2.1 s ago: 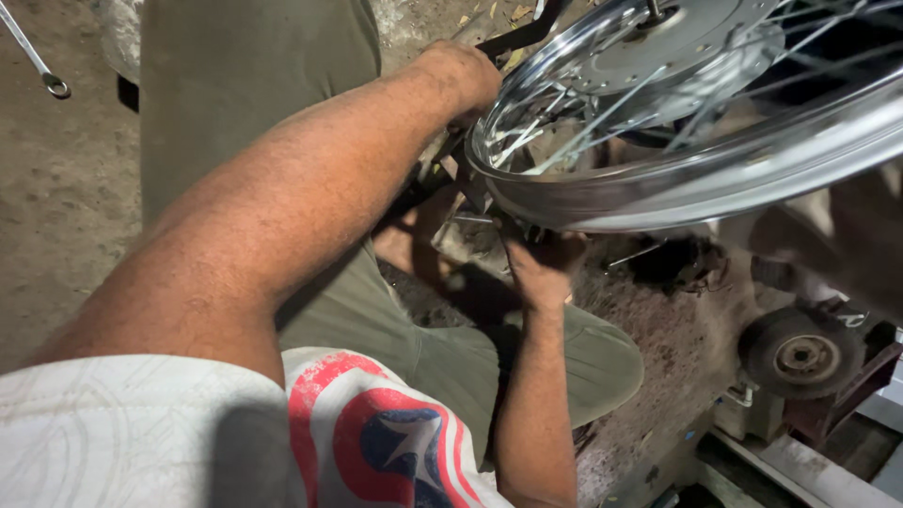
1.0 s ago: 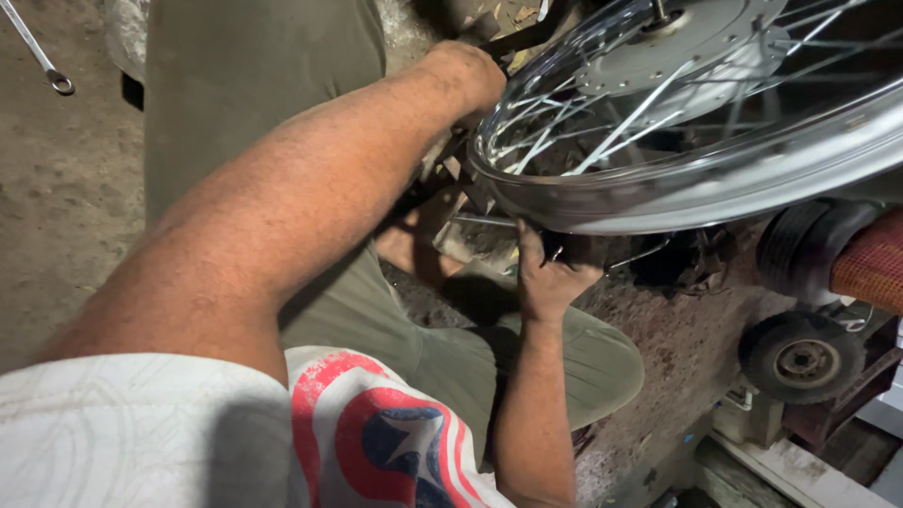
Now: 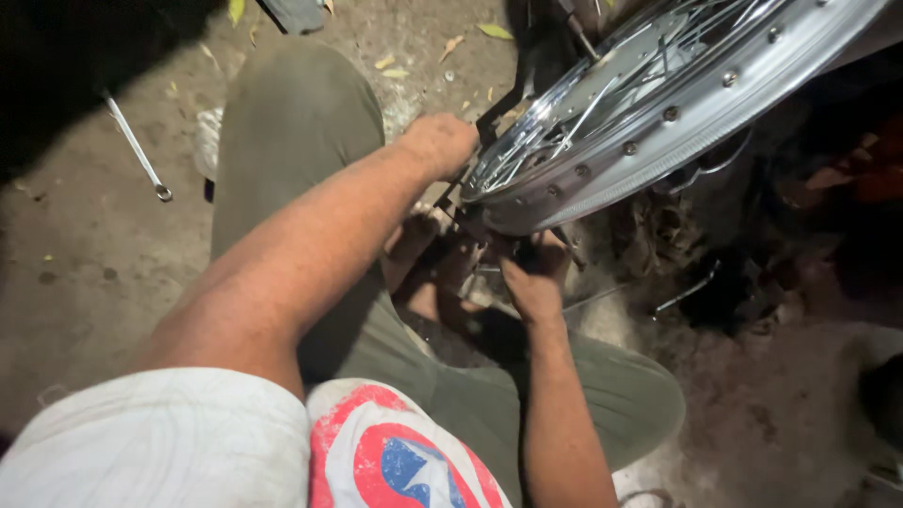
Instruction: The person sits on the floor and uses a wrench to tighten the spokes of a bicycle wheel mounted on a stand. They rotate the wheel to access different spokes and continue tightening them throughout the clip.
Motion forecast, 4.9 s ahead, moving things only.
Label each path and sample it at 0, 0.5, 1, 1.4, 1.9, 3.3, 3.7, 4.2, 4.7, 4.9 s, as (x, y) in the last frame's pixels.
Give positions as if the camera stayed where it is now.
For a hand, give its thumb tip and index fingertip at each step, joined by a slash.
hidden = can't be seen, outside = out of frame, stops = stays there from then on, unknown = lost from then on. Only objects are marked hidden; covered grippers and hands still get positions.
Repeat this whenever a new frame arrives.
chrome spoked wheel: (656, 99) (656, 99) (656, 99) (656, 99) (676, 89) (682, 68) (693, 66) stops
small metal spoke wrench: (528, 250) (547, 234) (547, 226) (542, 218) (556, 223) (669, 192) (654, 195) (607, 206) (599, 214) (623, 217)
left hand: (456, 155)/(459, 149) (431, 141)/(428, 130) (433, 151)/(427, 130) (438, 170)/(458, 149) (520, 183)/(543, 159) (601, 168)/(616, 126) (596, 166)/(610, 127) (618, 157)/(597, 137) (619, 153)/(618, 109) (621, 152)/(621, 113)
right hand: (492, 244)/(509, 229) (536, 240)/(542, 227) (548, 234)/(548, 212) (544, 225)/(536, 211) (558, 230)/(557, 207) (643, 187)/(658, 177) (637, 194)/(650, 199) (589, 216)/(586, 195) (588, 224)/(587, 215) (609, 217)/(611, 202)

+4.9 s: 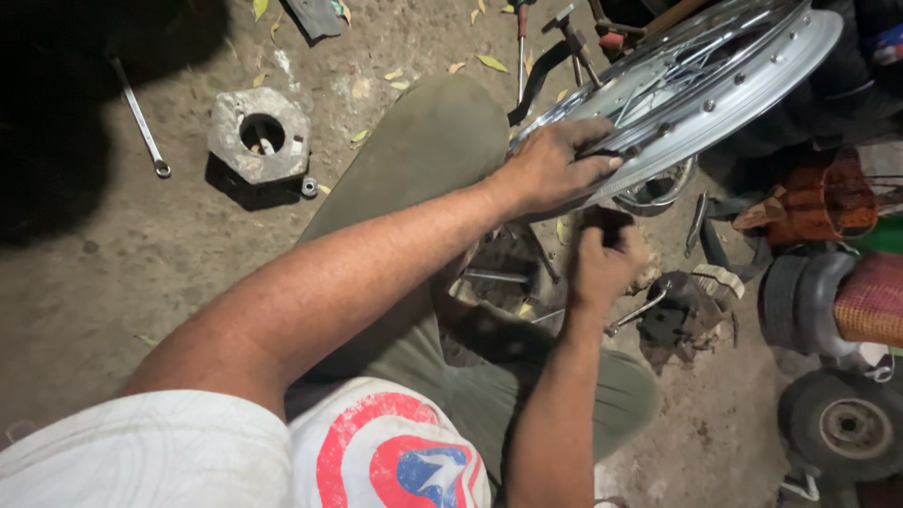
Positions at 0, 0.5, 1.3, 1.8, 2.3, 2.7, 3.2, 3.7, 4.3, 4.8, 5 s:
chrome spoked wheel: (684, 92) (692, 86) (687, 96) (687, 96) (682, 114) (626, 143) stops
small metal spoke wrench: (607, 226) (634, 217) hidden hidden hidden hidden hidden (491, 327) (498, 351) (500, 325) (498, 306)
smartphone in grey case: hidden hidden hidden hidden hidden hidden hidden (438, 221) (474, 233) (473, 229) (465, 221)
left hand: (616, 164)/(613, 133) (627, 166)/(616, 137) (626, 164)/(626, 145) (631, 170)/(630, 143) (600, 178)/(602, 118) (378, 467)/(420, 433) (447, 368)/(438, 344) (359, 146)/(471, 196) (451, 220)/(438, 187) (409, 203)/(496, 216) (411, 189)/(498, 212)
right hand: (595, 225)/(596, 212) (612, 207)/(612, 201) (743, 113)/(728, 119) (657, 187)/(646, 195) (633, 213)/(615, 223) (604, 228)/(592, 220) (595, 266)/(604, 259) (473, 330)/(491, 320) (464, 334)/(495, 292) (470, 341)/(486, 280) (461, 308)/(476, 267)

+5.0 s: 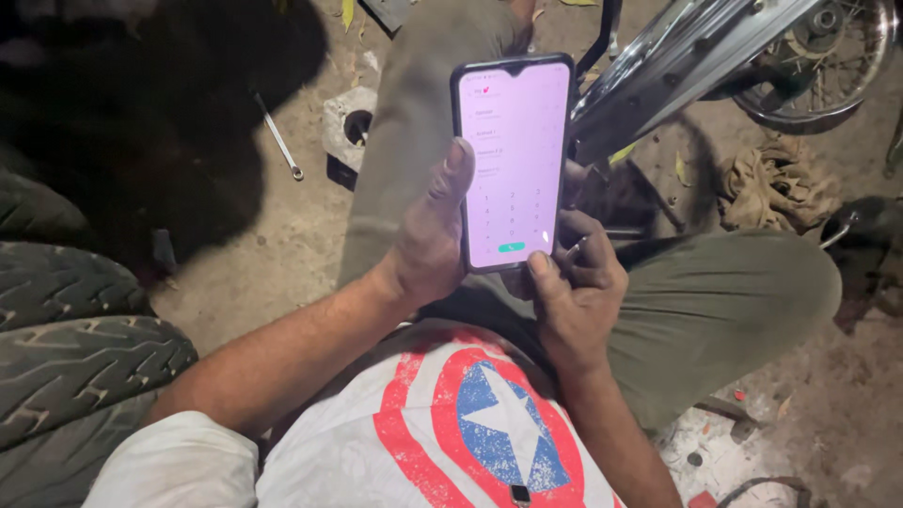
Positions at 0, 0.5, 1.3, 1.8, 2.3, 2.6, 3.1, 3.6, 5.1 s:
small metal spoke wrench: (574, 250) (567, 232) (607, 234) (555, 205) (501, 175) (494, 170) (442, 228) hidden hidden
smartphone in grey case: (512, 164) (505, 149) (484, 148) (387, 192) (355, 327) (360, 316) (361, 323) (359, 335) hidden
left hand: (451, 141)/(551, 151) (432, 116)/(540, 127) (417, 100)/(525, 113) (403, 207)/(376, 160) (356, 379)/(360, 305) (380, 351)/(353, 269) (371, 352)/(356, 288) (338, 366)/(368, 294) (404, 177)/(412, 133)
right hand: (534, 255)/(551, 215) (525, 241)/(542, 207) (577, 244)/(568, 216) (528, 201)/(518, 177) (507, 191)/(500, 159) (493, 186)/(496, 168) (444, 245)/(443, 227) (396, 338)/(378, 316) (656, 180)/(658, 157)

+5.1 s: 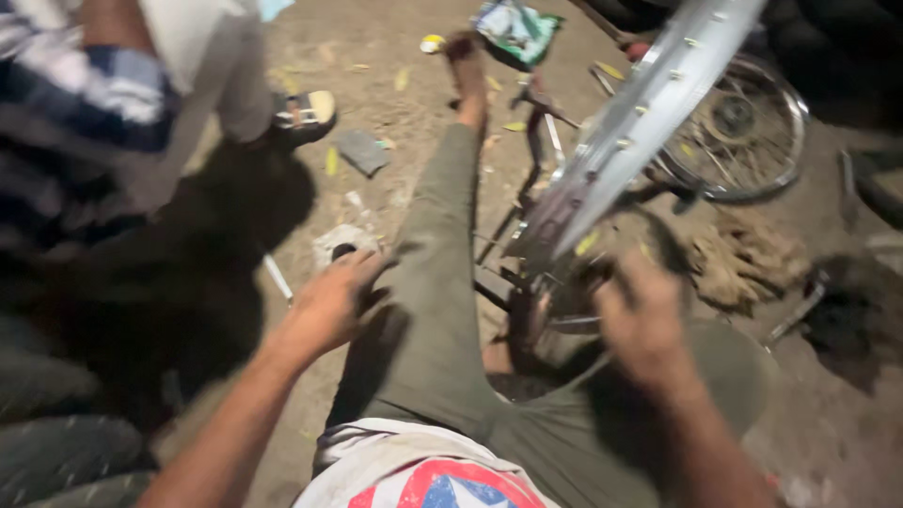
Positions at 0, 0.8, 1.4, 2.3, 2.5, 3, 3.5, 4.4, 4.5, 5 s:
chrome spoked wheel: (649, 120) (631, 161) (644, 173) (667, 152) (669, 155) (619, 144) stops
left hand: (384, 301)/(387, 262) (547, 274)/(544, 251) (551, 169)/(554, 167) (756, 28)/outside outside (490, 254)/(500, 221) (506, 288)/(516, 256) (506, 264)/(522, 247) (506, 264)/(519, 250) (478, 262)/(489, 253)
right hand: (599, 283)/(597, 263) (622, 197)/(623, 180) (616, 208)/(618, 189) (655, 180)/(663, 157) (664, 185)/(674, 161) (664, 186)/(673, 160) (665, 230)/(677, 215) (591, 270)/(581, 254) (587, 270)/(577, 254) (548, 275)/(542, 261)

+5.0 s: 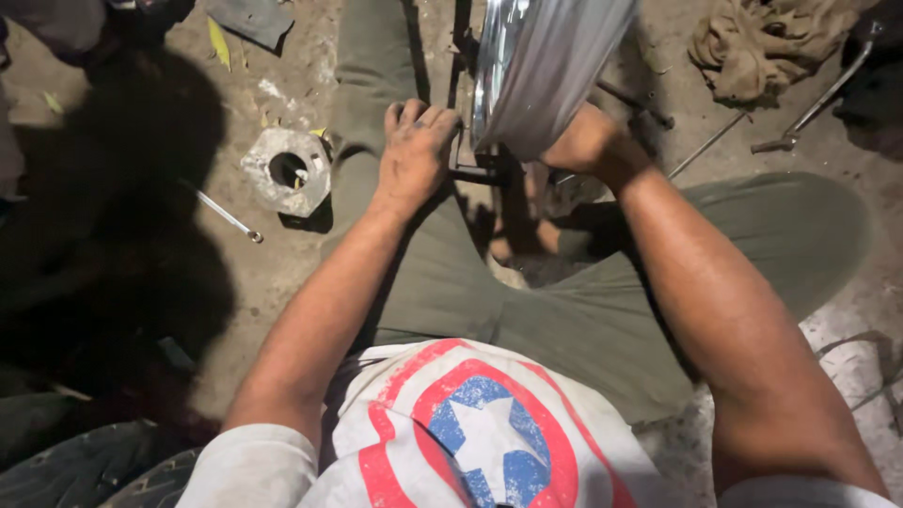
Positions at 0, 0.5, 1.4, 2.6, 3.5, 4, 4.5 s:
left hand: (446, 135)/(456, 119) (440, 140)/(448, 124) (451, 140)/(466, 110) (459, 142)/(468, 111) (458, 133)/(468, 106) (457, 138)/(453, 98) (430, 175)/(436, 130)
right hand: (532, 128)/(522, 112) (529, 120)/(521, 104) (540, 118)/(529, 97) (548, 126)/(531, 102) (550, 114)/(533, 95) (540, 119)/(520, 91) (525, 133)/(516, 124)

